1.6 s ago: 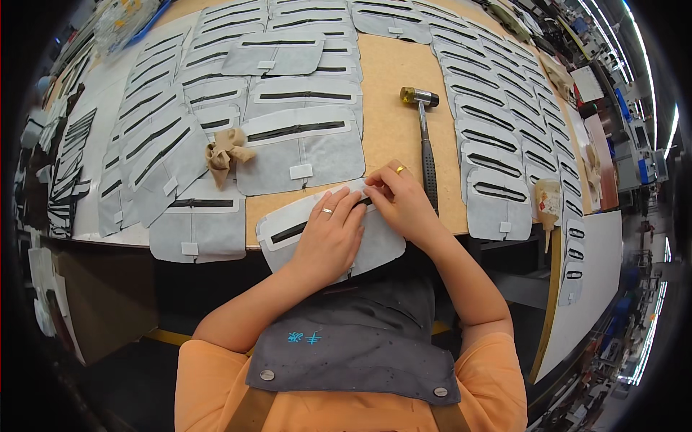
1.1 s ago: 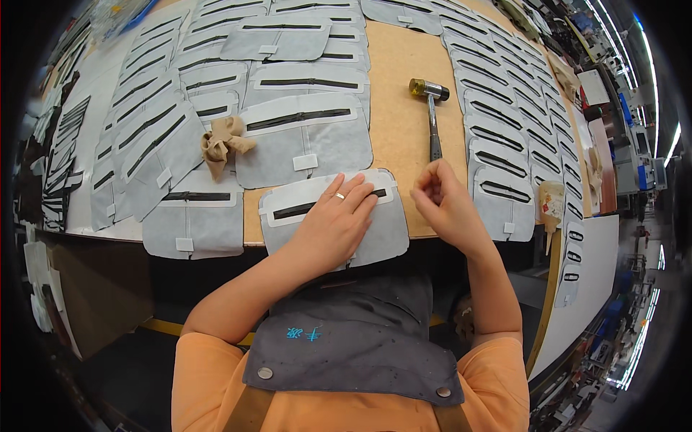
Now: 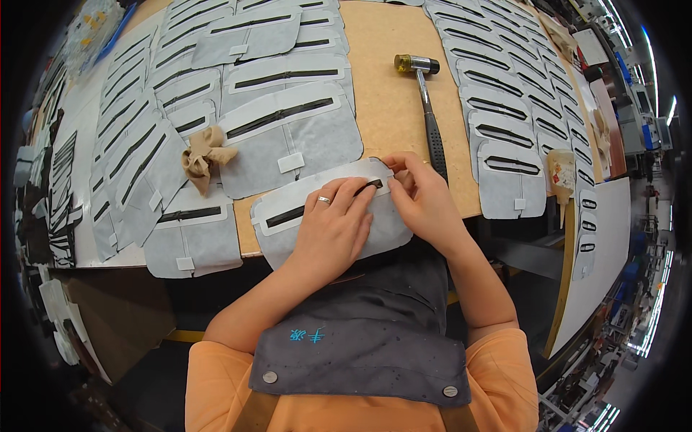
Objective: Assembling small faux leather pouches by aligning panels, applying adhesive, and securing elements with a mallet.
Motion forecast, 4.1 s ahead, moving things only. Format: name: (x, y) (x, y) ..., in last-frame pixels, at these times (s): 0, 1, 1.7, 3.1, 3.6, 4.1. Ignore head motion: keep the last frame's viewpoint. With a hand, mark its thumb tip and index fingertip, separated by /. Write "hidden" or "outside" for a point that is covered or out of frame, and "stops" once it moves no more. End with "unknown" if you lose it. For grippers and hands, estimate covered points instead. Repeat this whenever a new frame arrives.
left hand: (365, 219)/(374, 188) (268, 217)/(262, 187) (267, 201)/(266, 194) (354, 230)/(366, 205) (348, 195)/(353, 174) (345, 199)/(364, 181)
right hand: (387, 191)/(382, 172) (304, 245)/(284, 231) (302, 241)/(282, 220) (356, 159)/(359, 152) (387, 176)/(378, 166) (398, 178)/(391, 171)

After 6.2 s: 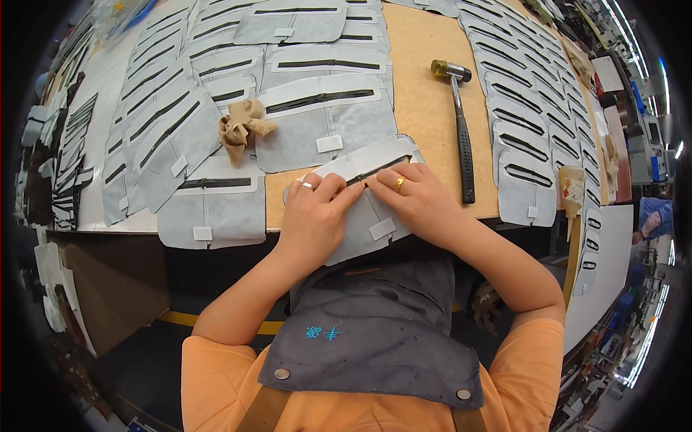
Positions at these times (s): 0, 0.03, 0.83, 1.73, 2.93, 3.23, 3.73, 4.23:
grey slotted pouch panel: (357, 200) (357, 199) (360, 199) (364, 200) (366, 200) (359, 200) (362, 163) (373, 180)
left hand: (342, 205)/(359, 187) (342, 206)/(359, 188) (297, 233)/(305, 210) (328, 218)/(345, 196) (320, 225)/(351, 200) (315, 179)/(321, 161) (362, 227)/(359, 213) (368, 228)/(382, 206)
right hand: (393, 194)/(379, 182) (395, 195)/(381, 182) (374, 209)/(350, 192) (378, 201)/(363, 182) (385, 213)/(362, 195) (393, 192)/(386, 178) (494, 167)/(497, 156) (414, 232)/(403, 206)

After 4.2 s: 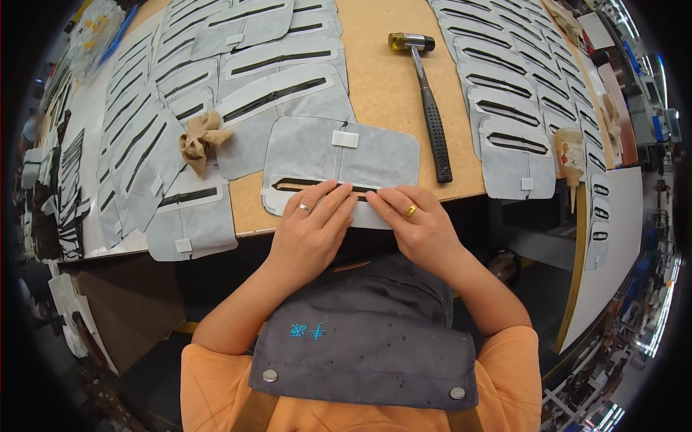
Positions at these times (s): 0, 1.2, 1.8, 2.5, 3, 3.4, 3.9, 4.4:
left hand: (342, 220)/(352, 197) (357, 194)/(386, 184) (348, 198)/(366, 183) (329, 201)/(340, 189) (328, 206)/(343, 194) (326, 206)/(344, 189) (322, 204)/(332, 186) (286, 225)/(296, 206)
right hand: (393, 219)/(375, 194) (415, 195)/(409, 184) (400, 195)/(392, 171) (366, 201)/(360, 185) (367, 205)/(359, 195) (374, 207)/(366, 185) (354, 212)/(346, 190) (355, 214)/(336, 192)

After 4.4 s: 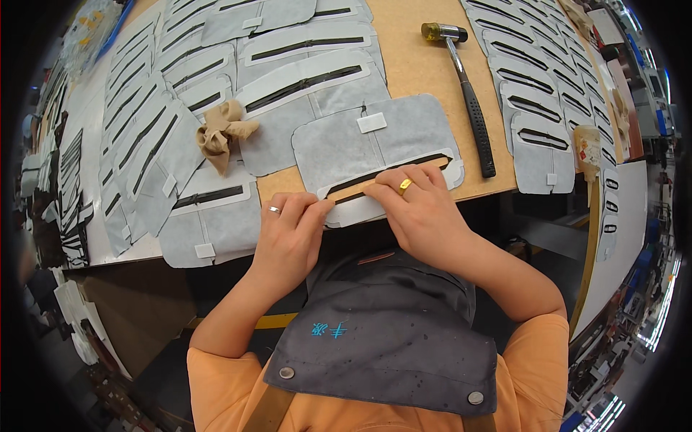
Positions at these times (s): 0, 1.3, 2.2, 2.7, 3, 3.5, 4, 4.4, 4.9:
grey slotted pouch panel: (377, 158) (397, 152) (393, 149) (394, 149) (390, 147) (394, 151) (390, 146) (386, 145) (353, 175)
mallet with yellow and black head: (466, 85) (468, 78) (458, 202) (494, 218) (484, 207) (461, 202) (447, 190) (437, 184) (469, 110)
left hand: (316, 224)/(328, 203) (385, 219)/(396, 195) (396, 217)/(413, 194) (398, 209)/(403, 197) (393, 209)/(395, 188) (394, 210)/(400, 174) (400, 200)/(392, 154) (392, 209)/(381, 177) (334, 217)/(321, 200)
right hand: (389, 210)/(371, 188) (467, 96)/(473, 70) (481, 234)/(463, 196) (483, 239)/(501, 204) (483, 237)/(492, 198) (462, 229)/(472, 194) (454, 221)/(457, 182) (446, 219)/(451, 181) (507, 123)/(510, 91)

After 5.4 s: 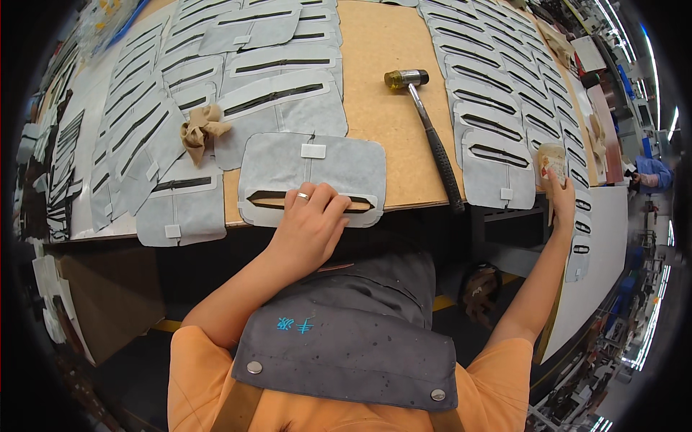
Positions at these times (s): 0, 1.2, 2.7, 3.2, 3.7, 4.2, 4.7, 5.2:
translucent glue squeeze bottle: (551, 168) (413, 109) stops
grey slotted pouch panel: hidden outside (349, 71) (348, 78) (348, 77) (348, 77) (350, 80) (361, 52)
left hand: (340, 222)/(343, 208) (344, 131)/(343, 124) (281, 72)/(293, 67) (279, 76)/(290, 70) (278, 79)/(292, 69) (292, 91)/(293, 68) (304, 92)/(295, 64) (308, 83)/(291, 55)
right hand: (551, 169)/(554, 174) (368, 10)/(370, 8) (340, 125)/(337, 118) (373, 22)/(374, 19) (389, 12)/(388, 0) (384, 37)/(386, 30) (392, 64)/(392, 50) (393, 4)/outside

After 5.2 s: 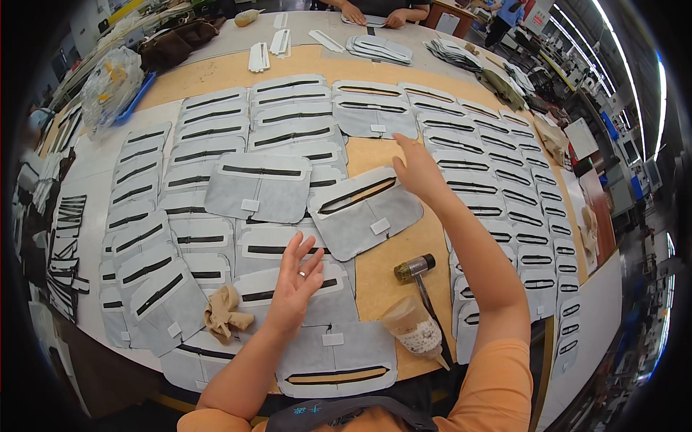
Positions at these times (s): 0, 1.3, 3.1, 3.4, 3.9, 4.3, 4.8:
grey slotted pouch panel: (374, 117) (355, 272) (355, 264) (378, 228) (387, 228) stops
left hand: (321, 276)/(301, 233) (288, 256)/(301, 243) (294, 265)/(301, 241) (307, 268)/(311, 242) (338, 285)/(343, 259) (342, 283)/(352, 265) (344, 286)/(352, 268)
right hand: (396, 157)/(395, 139) (341, 325)/(335, 317) (405, 242)/(406, 216) (416, 209)/(412, 188) (420, 205)/(410, 185) (422, 201)/(412, 181) (420, 206)/(423, 188)

